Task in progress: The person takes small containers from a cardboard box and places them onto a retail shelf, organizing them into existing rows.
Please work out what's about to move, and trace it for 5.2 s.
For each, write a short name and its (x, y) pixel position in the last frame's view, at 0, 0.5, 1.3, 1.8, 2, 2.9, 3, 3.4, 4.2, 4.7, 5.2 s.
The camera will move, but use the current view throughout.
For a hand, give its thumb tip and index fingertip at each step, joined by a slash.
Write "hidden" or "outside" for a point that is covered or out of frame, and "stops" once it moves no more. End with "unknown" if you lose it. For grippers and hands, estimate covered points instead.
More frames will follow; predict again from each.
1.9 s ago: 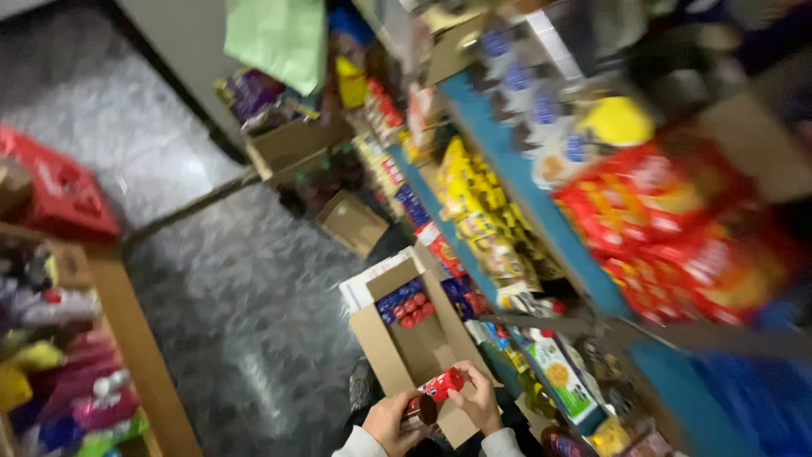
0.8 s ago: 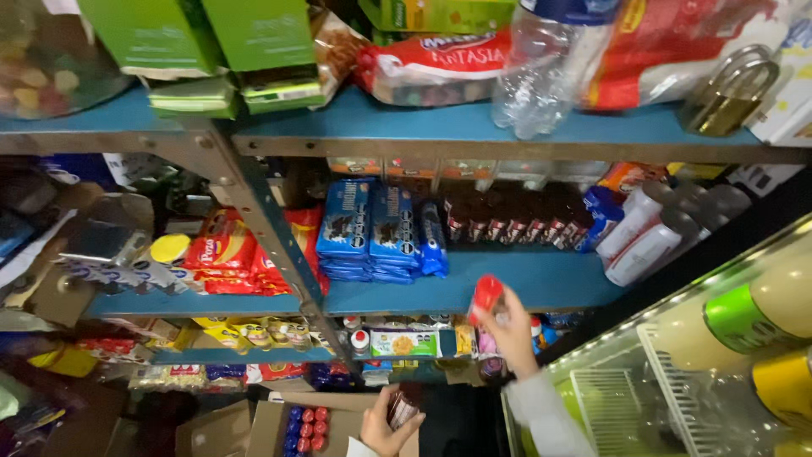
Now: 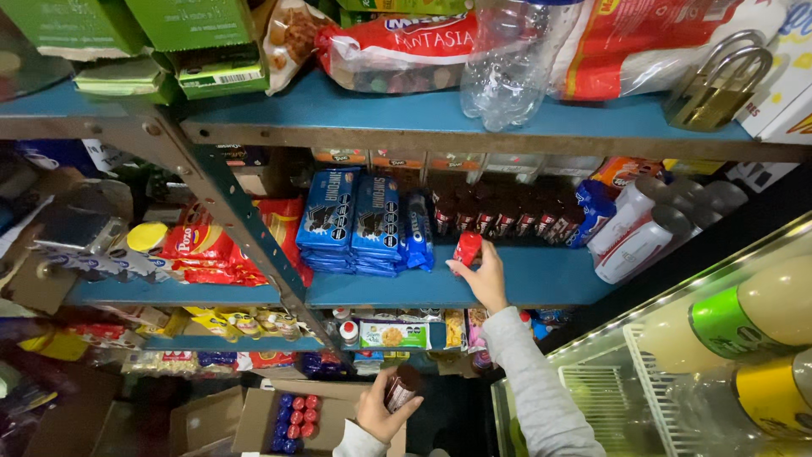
brown candy tube: (401, 387) (402, 361) (443, 252) (449, 240) hidden hidden hidden hidden hidden hidden hidden
red candy tube: (467, 250) (475, 252) (475, 248) (476, 249) (475, 249) (460, 239) (459, 238) (459, 234) hidden hidden hidden
left hand: (419, 397)/(400, 371) (422, 372)/(404, 347) (452, 273)/(443, 240) (457, 258)/(433, 229) (452, 252)/(429, 225) (441, 239)/(435, 223) (438, 235)/(436, 223) (440, 239)/(436, 228) outside outside outside
right hand: (449, 261)/(464, 243) (460, 265)/(481, 244) (459, 262)/(482, 245) (459, 263)/(482, 247) (459, 263)/(481, 247) (452, 258)/(472, 244) (451, 257)/(469, 243) (454, 259)/(475, 242) outside outside (289, 450)/(296, 416)

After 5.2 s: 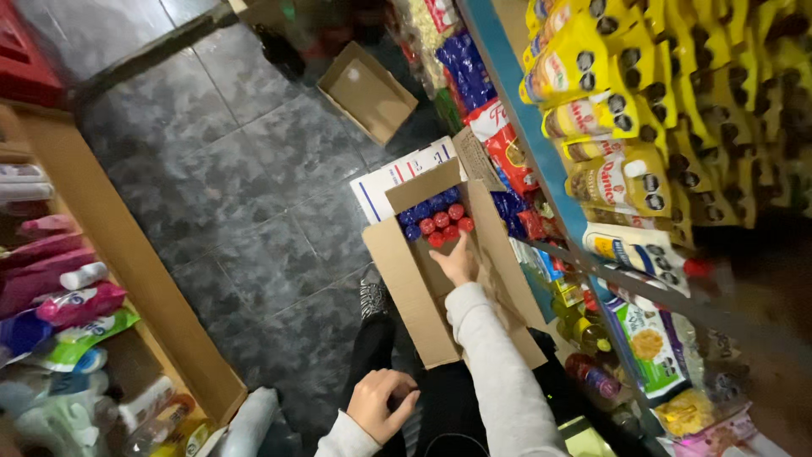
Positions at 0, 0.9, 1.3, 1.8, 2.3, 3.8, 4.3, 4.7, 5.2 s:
red candy tube: (466, 225) (466, 225) (466, 225) (466, 225) (463, 223) outside outside outside outside
red candy tube: (450, 234) (445, 249) (464, 274) (438, 326) (416, 360) outside outside outside outside
red candy tube: (435, 240) (432, 249) (455, 290) (433, 341) (417, 386) outside outside outside outside
left hand: (416, 390)/(414, 389) (415, 383)/(413, 379) (436, 335)/(444, 290) (426, 324)/(433, 293) (420, 391)/(409, 335) outside outside outside outside
right hand: (430, 250)/(462, 230) (432, 259)/(451, 237) (455, 310)/(472, 279) (430, 358)/(438, 298) (452, 233)/(473, 213) outside outside outside outside

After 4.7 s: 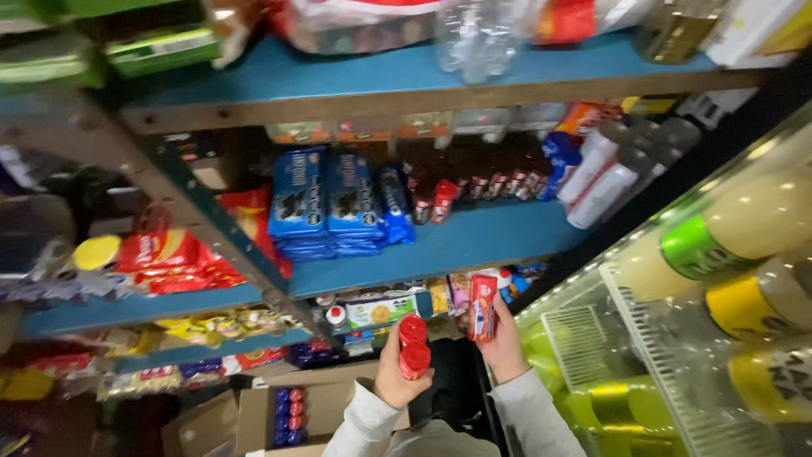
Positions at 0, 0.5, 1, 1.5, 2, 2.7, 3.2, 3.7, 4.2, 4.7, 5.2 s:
red candy tube: (482, 307) (495, 255) (468, 211) (466, 196) stops
red candy tube: (412, 331) (441, 314) (438, 310) (431, 314) (430, 322) (472, 280) (490, 201) (484, 196) stops
red candy tube: (414, 361) (444, 341) (443, 337) (435, 341) (421, 342) (430, 340) (426, 350) (422, 354) (423, 342) (426, 329) (434, 323)
left hand: (431, 368)/(412, 313) (459, 352)/(444, 297) (459, 345)/(437, 296) (451, 349)/(428, 301) (439, 341)/(430, 313) (450, 343)/(437, 303) (447, 349)/(439, 326) (444, 352)/(435, 330) (432, 346)/(420, 322) (446, 333)/(413, 320) (454, 333)/(421, 310)
right hand: (495, 293)/(471, 293) (489, 258)/(495, 237) (466, 221)/(473, 197) (457, 208)/(467, 199) (445, 301)/(446, 290) (464, 298)/(476, 275) (472, 215)/(494, 202) (472, 213)/(489, 201) (468, 256)/(477, 250) (425, 367)/(432, 325) (430, 357)/(434, 320)

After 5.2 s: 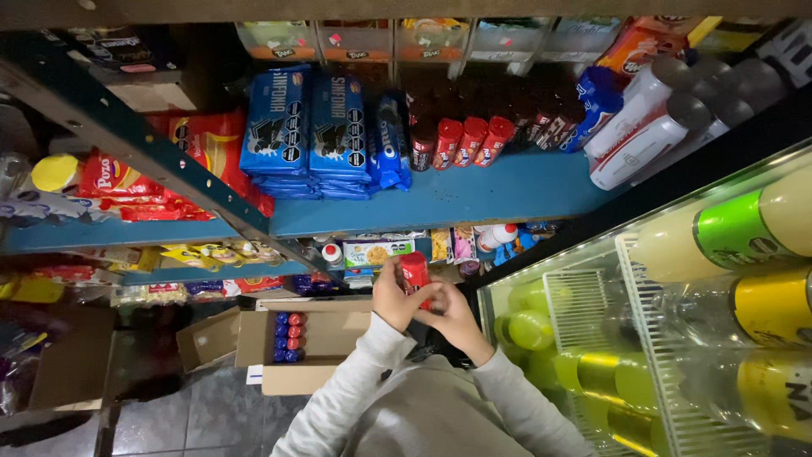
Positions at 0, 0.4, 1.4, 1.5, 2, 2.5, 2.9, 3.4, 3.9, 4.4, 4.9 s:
red candy tube: (416, 278) (435, 266) (518, 140) (519, 140) (494, 147) stops
left hand: (439, 289)/(409, 261) (439, 286)/(409, 257) (412, 297)/(401, 280) (411, 298)/(401, 282) (364, 317)/(356, 307) (283, 401)/(276, 398) (261, 436)/(260, 434) (280, 416)/(276, 413) (281, 421)/(281, 419) stops
right hand: (410, 311)/(420, 273) (430, 292)/(442, 261) (501, 154)/(525, 139) (497, 161)/(527, 142) (404, 276)/(408, 267) (308, 400)/(293, 381) (287, 376)/(282, 360) (294, 364)/(273, 349) (296, 353)/(284, 354) (294, 355)/(286, 362) (300, 352)/(282, 362)

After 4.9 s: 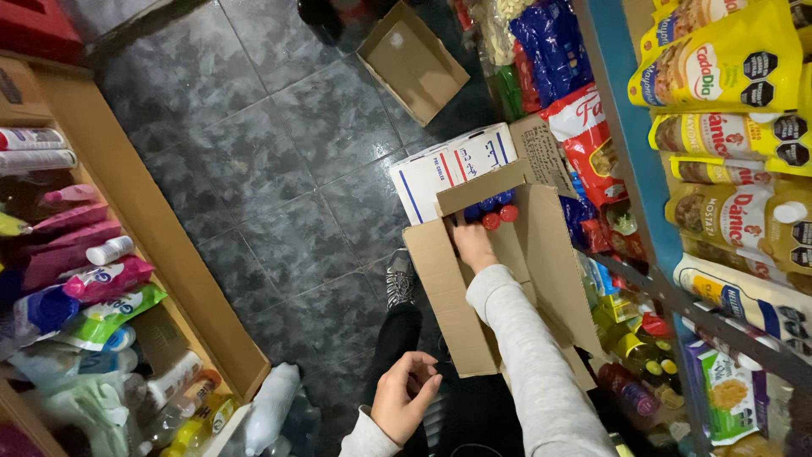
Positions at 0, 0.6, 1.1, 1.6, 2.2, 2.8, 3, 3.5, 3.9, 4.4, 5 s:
red candy tube: (482, 241) (482, 241) (482, 241) (482, 241) (501, 250) (580, 381) outside outside outside hidden outside
blue candy tube: hidden (474, 255) (505, 328) (461, 331) (444, 355) (479, 422) outside outside outside outside outside
blue candy tube: hidden (479, 274) (500, 344) (460, 359) (441, 381) outside outside outside outside outside outside
left hand: (438, 377)/(435, 366) (455, 360)/(453, 351) (478, 354)/(503, 302) (454, 360)/(460, 310) (444, 389)/(441, 331) outside/(478, 395) outside/(517, 454) outside outside outside outside
right hand: (469, 238)/(446, 218) (481, 286)/(474, 262) (490, 356)/(501, 314) (486, 301)/(495, 272) (497, 266)/(509, 265) (583, 373)/(567, 348) (783, 444)/(694, 387) outside outside outside outside

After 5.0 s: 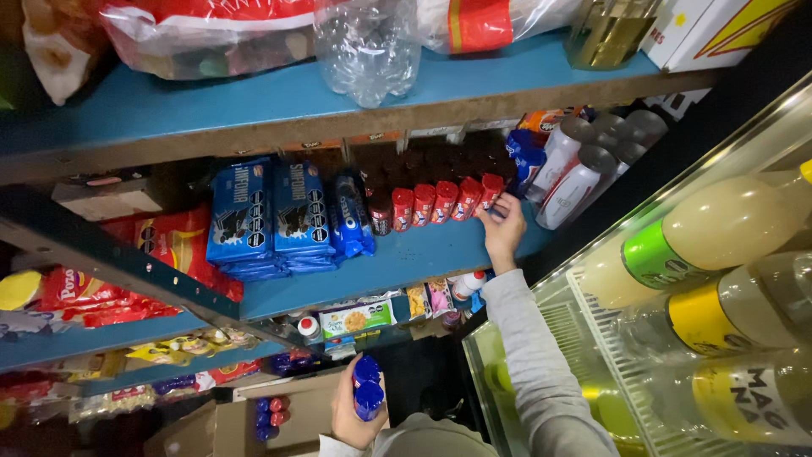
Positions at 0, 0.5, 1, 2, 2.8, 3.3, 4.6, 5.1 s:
blue candy tube: (367, 373) (366, 372) (374, 374) (479, 210) (470, 216) (470, 216) (463, 215) (470, 217)
blue candy tube: (368, 400) (365, 400) (363, 395) (372, 402) (380, 386) (385, 350) (440, 219) (449, 223)
left hand: (384, 404)/(360, 356) (382, 407)/(361, 356) (386, 390)/(380, 370) (401, 402)/(387, 374) (390, 394)/(379, 368) (410, 363)/(380, 340) (446, 238)/(427, 220) (441, 296)/(431, 280)
right hand: (477, 207)/(501, 192) (478, 221)/(496, 210) (374, 374)/(367, 363) (465, 222)/(491, 206) (475, 256)/(490, 244) (388, 392)/(396, 342) (455, 243)/(470, 221) (452, 279)/(457, 270)

